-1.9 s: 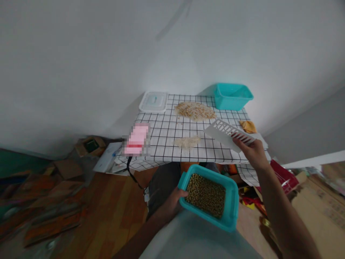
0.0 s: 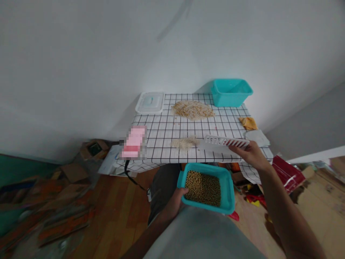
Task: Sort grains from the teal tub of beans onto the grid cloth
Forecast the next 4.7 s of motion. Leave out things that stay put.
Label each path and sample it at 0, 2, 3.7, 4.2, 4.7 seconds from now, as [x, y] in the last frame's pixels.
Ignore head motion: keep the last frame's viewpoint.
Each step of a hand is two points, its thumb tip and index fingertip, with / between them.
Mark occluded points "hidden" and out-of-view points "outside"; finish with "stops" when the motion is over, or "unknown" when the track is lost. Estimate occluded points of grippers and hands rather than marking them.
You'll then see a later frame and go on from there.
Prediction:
teal tub of beans: [206, 188] [171, 204] [240, 111] stops
teal tub of rice: [231, 93] [231, 93] [231, 93] [229, 83] [226, 69]
white slotted plastic scraper: [223, 145] [205, 130] [282, 156] [264, 146] [260, 148]
left hand: [189, 189]/[193, 186] [142, 207]/[148, 200] unknown
right hand: [231, 148]/[228, 145] [213, 128]/[211, 125] [294, 164]/[291, 156] [277, 153]/[276, 145] [275, 154]/[269, 147]

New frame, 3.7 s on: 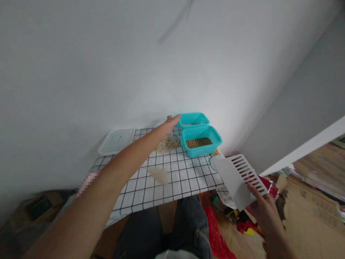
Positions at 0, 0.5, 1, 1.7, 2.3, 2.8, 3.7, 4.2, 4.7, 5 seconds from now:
teal tub of rice: [193, 121] [188, 117] [180, 112] [149, 186] [145, 198] outside outside [159, 244] [161, 234] [162, 229]
white slotted plastic scraper: [240, 180] [223, 174] [219, 177] [196, 171] [193, 179] [210, 170] [148, 164] [148, 181] [151, 181] [158, 187]
small pile of white rice: [159, 174] [159, 174] [159, 174] [159, 174] [159, 174] [159, 174] [159, 174] [159, 174] [163, 183] [161, 184]
right hand: [248, 188]/[247, 179] [231, 180]/[232, 171] [228, 182]/[226, 174] [198, 181]/[195, 173] [196, 187]/[189, 179] [215, 181]/[215, 172] [158, 165]/[148, 165] [164, 176]/[152, 178] [166, 172]/[152, 177] [170, 179]/[159, 184]

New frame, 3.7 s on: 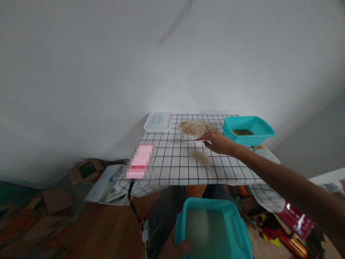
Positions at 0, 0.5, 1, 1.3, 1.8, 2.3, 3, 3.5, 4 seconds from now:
teal tub of rice: [212, 230] [205, 216] [206, 208] [206, 203] [212, 204] [210, 199] stops
white slotted plastic scraper: [196, 141] [196, 157] [198, 157] [206, 163] [204, 150] [204, 152] [204, 153] [209, 152] [207, 159]
small pile of white rice: [201, 157] [201, 157] [208, 162] [208, 162] [208, 162] [208, 162] [208, 162] [208, 162] [205, 165]
left hand: [187, 241]/[189, 216] [184, 217]/[187, 206] unknown
right hand: [206, 143]/[195, 142] [211, 154]/[199, 154] [212, 152]/[200, 154] [218, 158]/[207, 161] [219, 152]/[209, 149] [218, 158]/[210, 154] [218, 158]/[220, 158] [221, 162]/[223, 163] [216, 174]/[216, 172]

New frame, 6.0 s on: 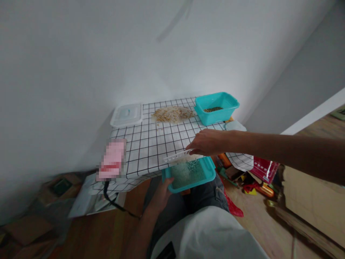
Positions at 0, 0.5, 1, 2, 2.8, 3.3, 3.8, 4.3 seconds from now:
teal tub of beans: [216, 108] [216, 108] [216, 108] [216, 108] [216, 108] [216, 108] [216, 108] [216, 100]
teal tub of rice: [189, 173] [189, 174] [189, 175] [171, 155] [203, 77] [203, 84] [205, 77] [205, 77]
white slotted plastic scraper: [178, 155] [177, 158] [168, 145] [206, 126] [213, 63] [211, 82] [234, 86] [231, 83]
small pile of white rice: [185, 160] [182, 170] hidden hidden hidden hidden hidden hidden
right hand: [192, 154]/[189, 152] [192, 153]/[188, 154] [186, 141]/[182, 141] [222, 124]/[207, 126] [218, 64]/[217, 67] [215, 82]/[213, 85] [241, 87]/[238, 88] [236, 86]/[229, 87]

